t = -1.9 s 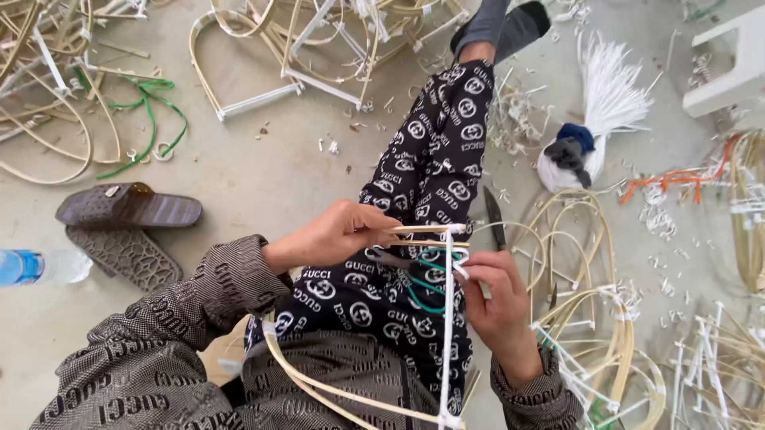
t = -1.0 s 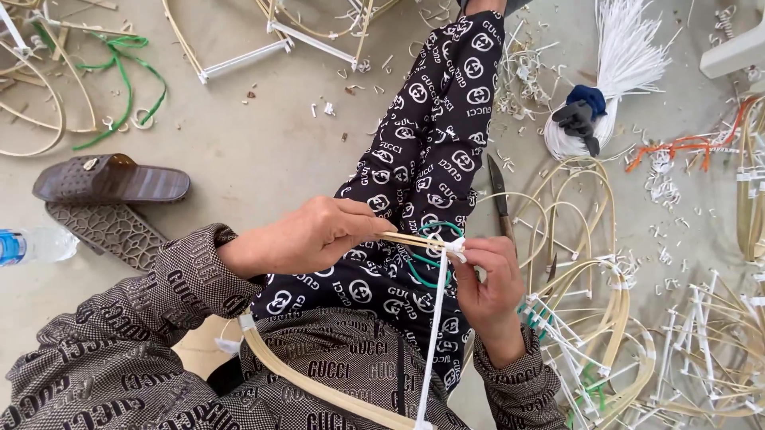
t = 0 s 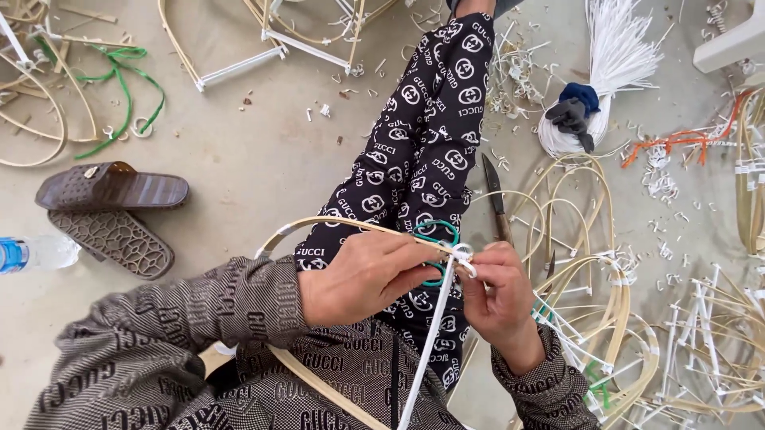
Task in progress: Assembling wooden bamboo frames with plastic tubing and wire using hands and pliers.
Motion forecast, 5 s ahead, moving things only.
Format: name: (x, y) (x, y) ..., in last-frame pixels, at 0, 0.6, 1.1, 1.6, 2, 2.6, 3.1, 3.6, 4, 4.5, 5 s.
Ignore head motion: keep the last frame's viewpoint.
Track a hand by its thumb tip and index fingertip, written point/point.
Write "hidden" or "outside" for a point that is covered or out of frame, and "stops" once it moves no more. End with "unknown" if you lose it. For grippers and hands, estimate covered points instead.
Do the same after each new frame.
arched bamboo frame with white crossbars: (365, 320) (365, 313) (360, 318) (361, 318) (354, 317) (354, 314) (349, 316) (344, 310) (346, 310) (347, 317) (344, 316)
white plastic binding strip: (463, 259) (462, 254) (442, 226) (491, 202) (475, 249) (431, 299) (422, 283) (417, 274) (414, 296) (451, 237) (443, 230)
left hand: (432, 278)/(440, 253) (451, 325)/(453, 221) (442, 318)/(445, 255) (444, 313)/(451, 254) (419, 270)/(443, 261) (437, 267)/(435, 257) (433, 266)/(432, 256) (422, 252)/(421, 242) (426, 253)/(422, 246) (417, 270)/(434, 257) (411, 260)/(426, 246)
right hand: (457, 267)/(474, 266) (450, 265)/(467, 265) (459, 239)/(460, 239) (472, 213)/(480, 216) (458, 262)/(462, 273) (444, 310)/(437, 323) (433, 280)/(425, 248) (428, 284)/(425, 266) (428, 320)/(414, 296) (477, 221)/(451, 240) (471, 204)/(460, 222)

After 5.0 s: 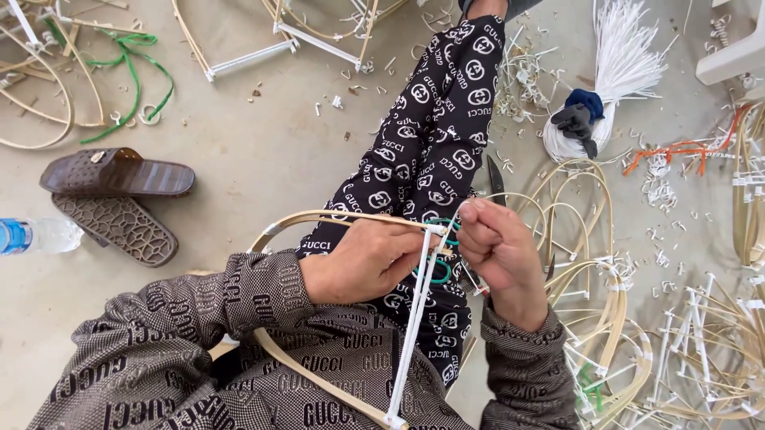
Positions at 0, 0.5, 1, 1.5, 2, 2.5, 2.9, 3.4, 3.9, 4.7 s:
arched bamboo frame with white crossbars: (353, 311) (357, 284) (363, 287) (359, 284) (358, 309) (351, 307) (357, 284) (357, 288) (359, 288) (358, 271)
white plastic binding strip: (451, 227) (429, 231) (436, 223) (435, 226) (465, 237) (445, 270) (434, 218) (436, 215) (433, 213) (433, 226)
left hand: (420, 256)/(435, 243) (412, 221)/(431, 211) (424, 219)/(441, 213) (417, 214)/(434, 203) (425, 250)/(454, 243) (404, 236)/(433, 228) (414, 206)/(437, 200) (419, 212)/(442, 202) (408, 212)/(440, 201) (402, 192)/(426, 182)
right hand: (479, 202)/(468, 219) (447, 246)/(429, 246) (445, 222)/(448, 218) (442, 238)/(439, 224) (470, 212)/(463, 226) (444, 258)/(445, 271) (441, 239)/(444, 206) (446, 217)/(443, 209) (440, 218)/(435, 208) (447, 246)/(442, 232)

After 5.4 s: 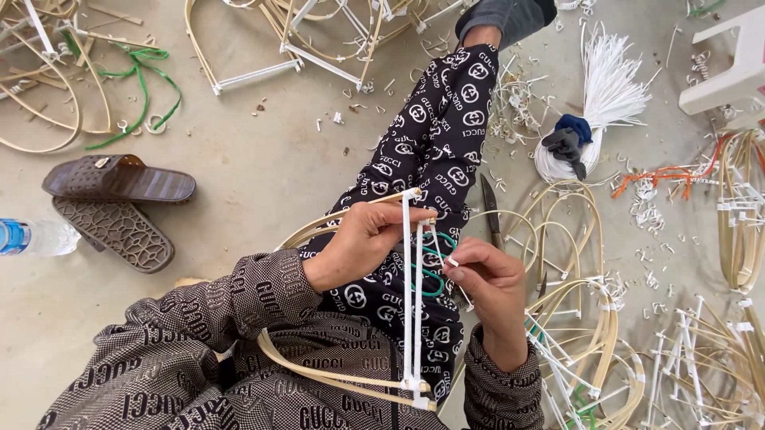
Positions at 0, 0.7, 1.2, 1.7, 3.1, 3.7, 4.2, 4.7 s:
white plastic binding strip: (441, 248) (433, 228) (437, 226) (435, 227) (443, 235) (436, 221) (432, 224) (431, 226)
right hand: (447, 272)/(450, 260) (438, 235)/(438, 230) (439, 231)/(445, 233) (438, 239)/(442, 230) (463, 254)/(460, 245) (437, 226)/(447, 224) (437, 227)/(446, 218) (436, 232)/(446, 224)

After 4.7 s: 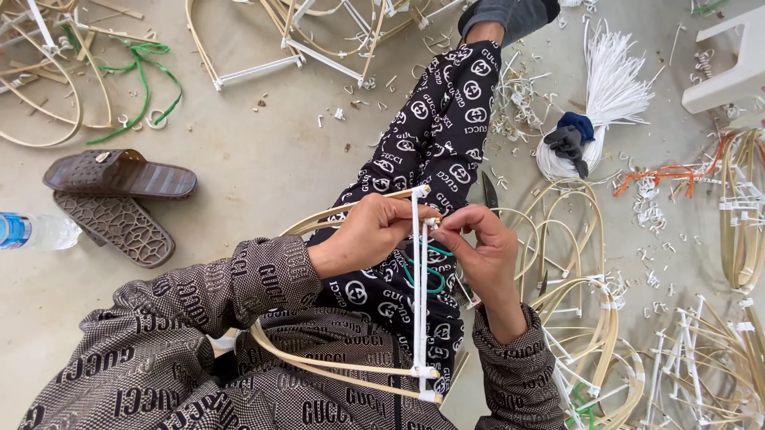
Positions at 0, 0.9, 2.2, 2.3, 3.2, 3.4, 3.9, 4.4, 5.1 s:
arched bamboo frame with white crossbars: (361, 293) (361, 294) (361, 302) (360, 303) (354, 308) (351, 308) (349, 315) stops
white plastic binding strip: (433, 226) (433, 233) (434, 237) (434, 237) (437, 243) (438, 245) (434, 254) (424, 256) (437, 251)
left hand: (416, 223)/(436, 216) (416, 224)/(434, 218) (416, 235)/(439, 227) (414, 233)/(438, 225) (429, 241)/(438, 238) (432, 244)/(439, 239) (418, 255)/(444, 249) (410, 252)/(440, 246) (425, 251)/(447, 249)
right hand: (437, 232)/(447, 224) (441, 237)/(440, 233) (444, 249)/(448, 232) (442, 247)/(448, 231) (443, 251)/(451, 240) (438, 251)/(449, 241) (442, 263)/(459, 260) (432, 255)/(436, 243) (443, 273)/(445, 271)

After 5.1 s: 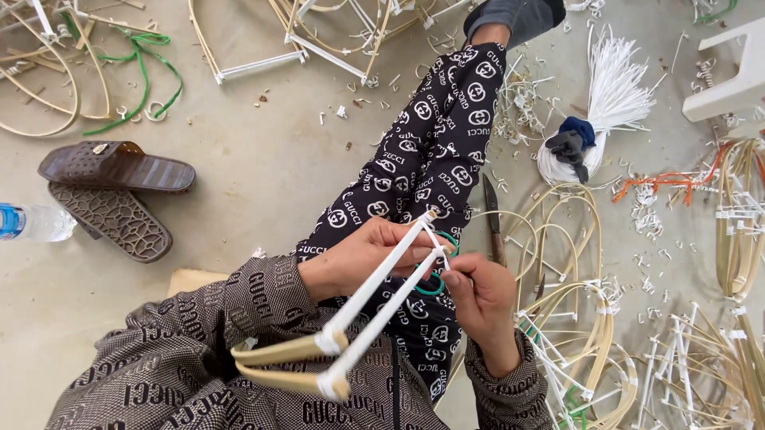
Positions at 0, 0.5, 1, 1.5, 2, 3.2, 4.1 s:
arched bamboo frame with white crossbars: (347, 313) (343, 327) (339, 335) (340, 333) (342, 330) (396, 286) (386, 279)
white plastic binding strip: (440, 251) (429, 253) (420, 261) (431, 237) (423, 238) (426, 219) (423, 227)
left hand: (428, 251)/(450, 249) (418, 254)/(438, 256) (409, 275)/(427, 273) (415, 265)/(439, 265) (404, 263)/(427, 258) (406, 264)/(434, 245) (392, 245)/(408, 233)
right hand: (446, 273)/(447, 271) (442, 281)/(441, 280) (428, 270)/(430, 257) (429, 207)/(439, 201) (427, 263)/(427, 252) (432, 246)/(433, 247) (426, 239)/(429, 237)

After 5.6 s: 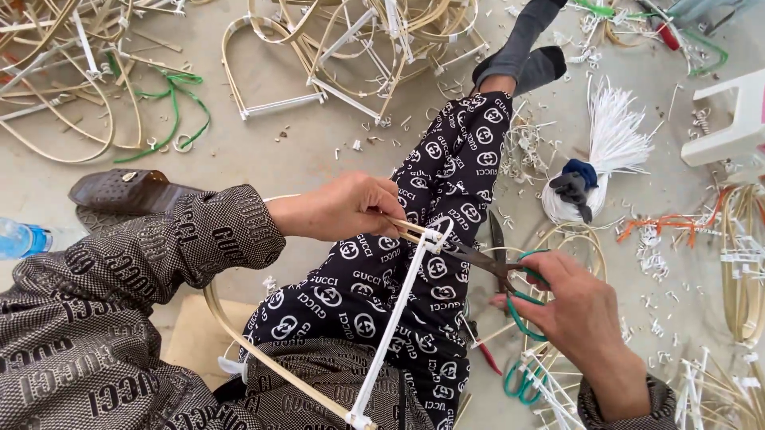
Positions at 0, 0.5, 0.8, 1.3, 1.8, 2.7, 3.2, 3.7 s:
arched bamboo frame with white crossbars: (335, 308) (341, 297) (393, 213) (460, 221) (445, 206) (385, 325) (382, 320) (354, 327)
green-handled scissors: (502, 272) (502, 275) (409, 287) (422, 296) stops
white plastic binding strip: (442, 229) (426, 203) (388, 106) (433, 216) (424, 166) (398, 268) (410, 282) hidden
left hand: (394, 236)/(406, 231) (395, 224)/(405, 219) (377, 141)/(395, 127) (405, 217)/(429, 182) (405, 169)/(426, 120) (391, 285)/(397, 219) (391, 293)/(406, 244) (383, 284)/(404, 272)
right hand: (498, 296)/(523, 261) (481, 298)/(502, 283) (424, 305)/(432, 265) (483, 217)/(460, 220) (473, 228)/(458, 232) (398, 275)/(394, 273) (407, 269)/(399, 275) (447, 188)/(454, 155)

